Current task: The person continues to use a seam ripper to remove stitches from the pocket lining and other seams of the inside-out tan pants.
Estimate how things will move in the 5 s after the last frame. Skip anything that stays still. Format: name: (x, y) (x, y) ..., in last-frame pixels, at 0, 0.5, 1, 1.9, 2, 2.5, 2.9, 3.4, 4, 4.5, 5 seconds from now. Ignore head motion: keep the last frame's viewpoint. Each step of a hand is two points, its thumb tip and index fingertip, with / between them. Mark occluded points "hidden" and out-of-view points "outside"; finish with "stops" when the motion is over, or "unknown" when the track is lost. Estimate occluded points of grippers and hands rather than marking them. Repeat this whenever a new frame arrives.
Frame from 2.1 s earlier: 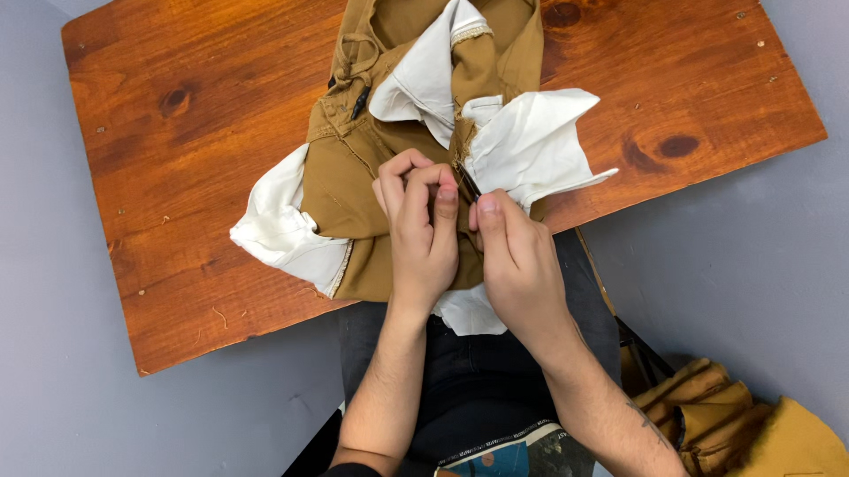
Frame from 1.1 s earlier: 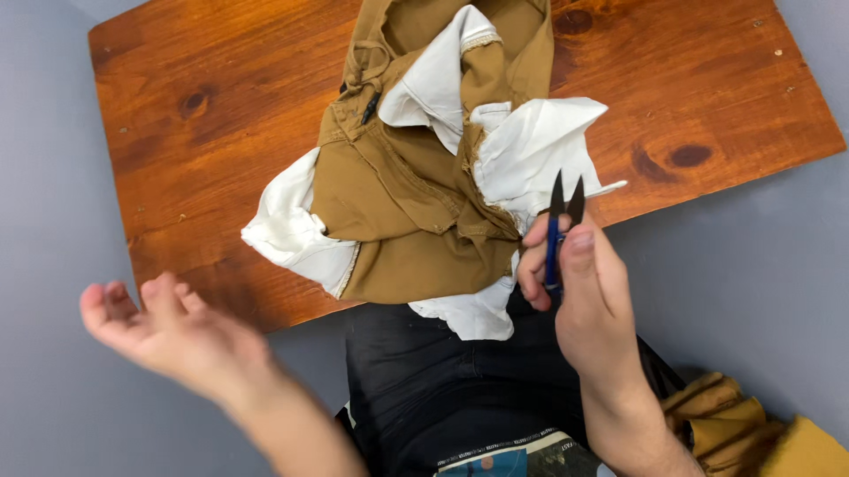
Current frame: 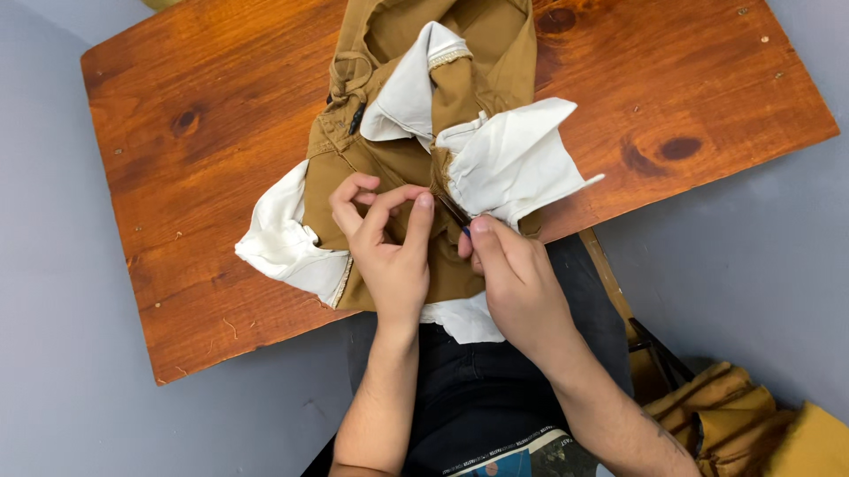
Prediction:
blue-handled thread snips: (463, 225) (454, 232) (447, 222) (443, 222) (442, 227) (442, 231) (442, 229) (487, 257) (616, 223) (573, 171) (564, 249)
left hand: (427, 195)/(426, 193) (420, 198)/(417, 197) (424, 205)/(423, 208) (426, 212)/(427, 219) (421, 212)/(424, 217) (418, 213)/(422, 218) (422, 217)/(425, 222) (251, 347)/(264, 341) (471, 213)/(427, 133) (441, 181)/(436, 166) (455, 197)/(452, 186)
right hand: (480, 219)/(461, 261) (470, 217)/(460, 270) (464, 214)/(450, 260) (458, 219)/(448, 261) (457, 224)/(450, 262) (460, 225)/(448, 268) (458, 224)/(448, 266) (506, 252)/(480, 289) (575, 213)/(566, 227) (498, 171)/(510, 186) (491, 241)/(499, 253)

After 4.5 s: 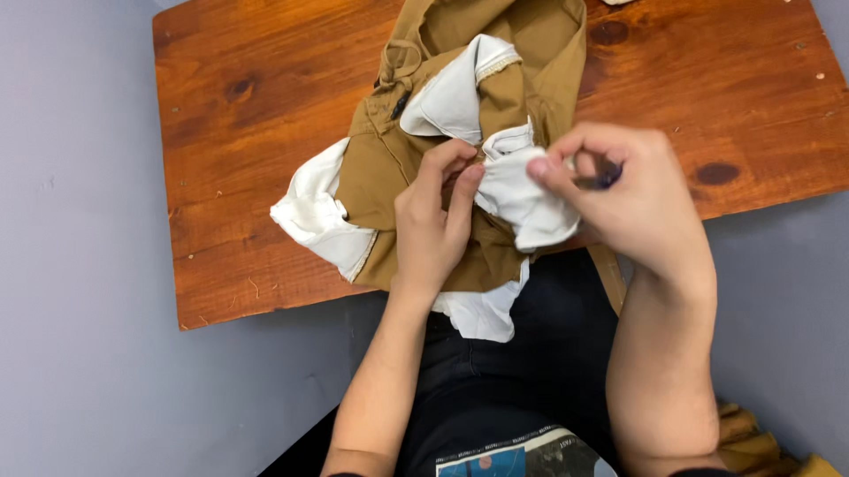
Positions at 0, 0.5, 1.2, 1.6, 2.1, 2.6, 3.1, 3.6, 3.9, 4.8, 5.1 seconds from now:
tan pants with white pocket linings: (451, 146) (454, 147) (450, 157) (449, 156) (451, 154) (443, 159) (459, 150) (461, 152) (464, 147) (468, 136) (461, 131)
blue-handled thread snips: (604, 176) (584, 252) (648, 271) (638, 284) (543, 305) (665, 256) (722, 179) (652, 201) (632, 206) (657, 118) (612, 152)
left hand: (475, 169)/(471, 155) (486, 188)/(484, 176) (488, 217)/(492, 214) (525, 228)/(518, 204) (410, 216)/(413, 222) (501, 222)/(492, 213) (574, 197)/(568, 154) (555, 143)/(551, 129) (571, 169)/(573, 159) (510, 166)/(518, 167) (544, 172)/(543, 162)
right hand: (530, 167)/(540, 183) (513, 235)/(519, 248) (583, 231)/(587, 248) (568, 248)/(575, 263) (475, 290)/(482, 303) (598, 240)/(603, 239) (665, 150)/(690, 119) (590, 177)/(592, 186) (581, 176)/(582, 184) (614, 166)/(679, 147) (613, 198)/(613, 157)

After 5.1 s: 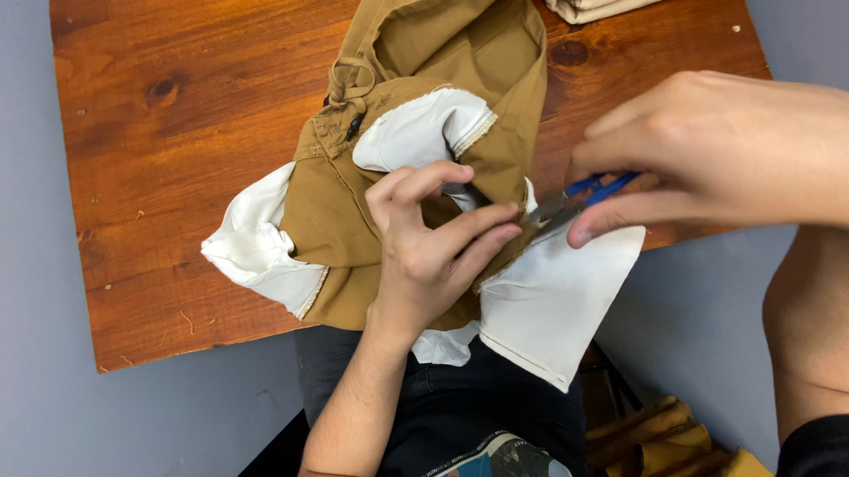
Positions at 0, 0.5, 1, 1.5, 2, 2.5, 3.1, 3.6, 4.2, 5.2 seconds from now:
blue-handled thread snips: (581, 196) (575, 182) (594, 198) (556, 196) (538, 205) (540, 201) (538, 202) (575, 183) (641, 276) (553, 198)
left hand: (512, 220)/(511, 209) (486, 207)/(492, 209) (505, 205)/(511, 203) (494, 205)/(501, 202) (495, 200)/(500, 201) (498, 204)/(505, 200) (502, 202)/(506, 200) (376, 237)/(399, 230) (349, 291)/(342, 270) (374, 192)/(378, 151)
right hand: (582, 247)/(581, 199) (565, 203)/(616, 174) (588, 216)/(626, 193) (553, 215)/(609, 198) (557, 223)/(609, 207) (549, 214)/(594, 206) (548, 220)/(602, 206) (567, 206)/(662, 198) (590, 273)/(599, 288) (476, 165)/(482, 166)

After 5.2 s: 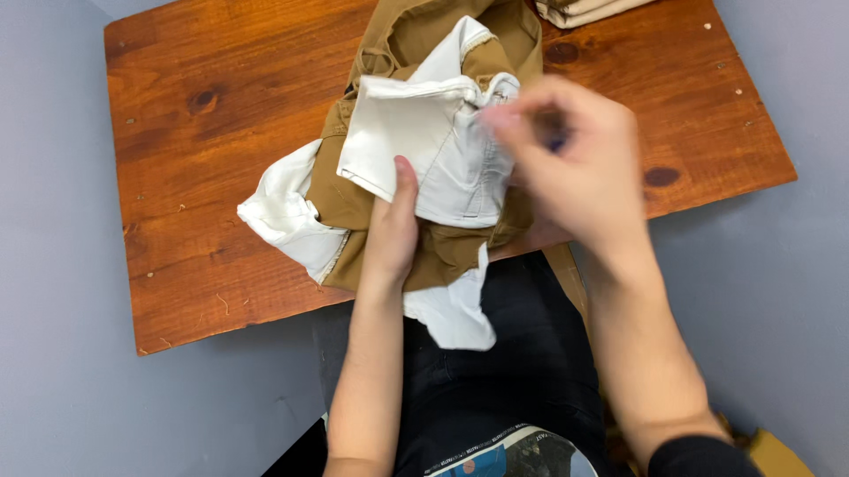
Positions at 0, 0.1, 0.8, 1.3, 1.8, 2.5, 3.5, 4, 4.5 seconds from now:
tan pants with white pocket linings: (424, 156) (420, 157) (411, 163) (416, 157) (412, 152) (410, 165) (412, 172) stops
blue-handled thread snips: (554, 139) (609, 141) (498, 233) (527, 188) (515, 185) hidden (491, 271) (487, 274) (476, 283)
left hand: (400, 160)/(398, 136) (391, 171)/(383, 136) (326, 218)/(340, 197) (380, 241)/(271, 221) (433, 245)/(430, 242) (406, 275)/(414, 276) (446, 310)/(450, 314) stops
right hand: (490, 116)/(494, 118) (567, 122)/(585, 153) (464, 231)/(476, 235) (481, 224)/(485, 182) (457, 211)/(462, 173) (509, 298)/(488, 299) (482, 275)/(517, 304) (493, 262)/(540, 292) (483, 269)/(532, 299)

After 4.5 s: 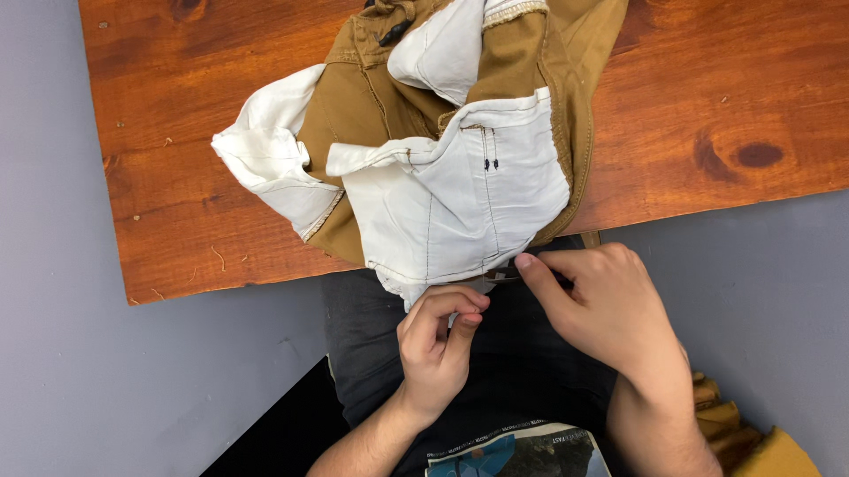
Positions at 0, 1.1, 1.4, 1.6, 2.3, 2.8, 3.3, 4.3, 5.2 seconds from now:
tan pants with white pocket linings: (444, 130) (448, 133) (449, 132) (446, 132) (446, 133) (447, 134) (446, 133) (440, 136) (492, 98)
blue-handled thread snips: (511, 272) (508, 268) (507, 267) (507, 268) (504, 273) (503, 274) (504, 277) (553, 241) (606, 168)
left hand: (472, 309)/(475, 310) (482, 314)/(483, 315) (490, 318)/(490, 319) (494, 319)/(494, 319) (498, 320)/(499, 323) (499, 319)/(500, 323) (499, 317)/(504, 324) (433, 322)/(383, 239) (523, 280)/(457, 160)
right hand: (522, 256)/(576, 299) (519, 253)/(572, 299) (517, 251)/(568, 298) (518, 250)/(568, 298) (515, 260)/(564, 299) (514, 256)/(564, 295) (512, 261)/(537, 306) (520, 246)/(564, 268) (566, 154)/(579, 202)

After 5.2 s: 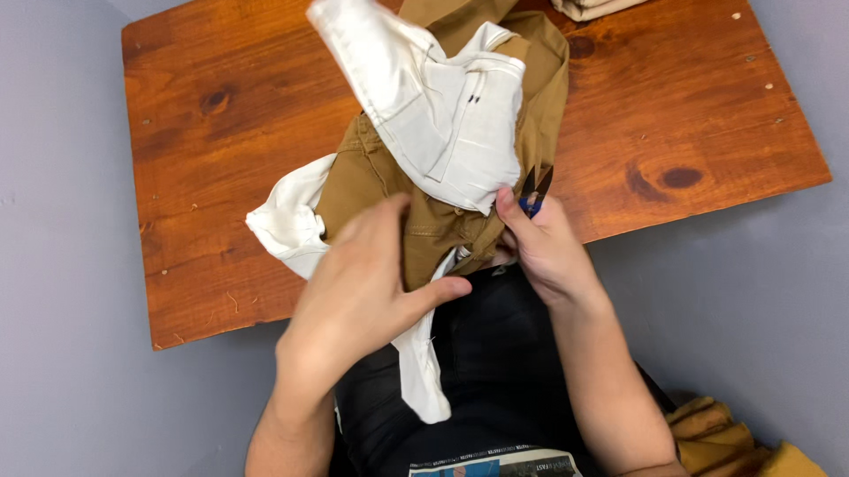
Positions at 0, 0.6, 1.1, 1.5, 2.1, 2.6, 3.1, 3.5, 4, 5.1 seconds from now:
tan pants with white pocket linings: (438, 152) (432, 153) (407, 145) (401, 150) (399, 163) (403, 172) stops
blue-handled thread snips: (533, 196) (538, 196) (516, 189) (514, 191) (570, 241) (472, 267) (461, 262) stops
left hand: (470, 286)/(412, 199) (416, 216)/(377, 219) (363, 146)/(336, 134) (414, 210)/(390, 205) (411, 257)/(411, 259) (424, 270)/(435, 275) (425, 278)/(436, 282) stops
right hand: (500, 188)/(520, 225) (499, 195)/(481, 195) (473, 186)/(460, 169) (469, 193)/(456, 178) (538, 261)/(563, 258) (481, 268)/(513, 309) (464, 257)/(504, 295) (465, 254)/(507, 296) (463, 257)/(507, 293) (465, 255)/(495, 296)

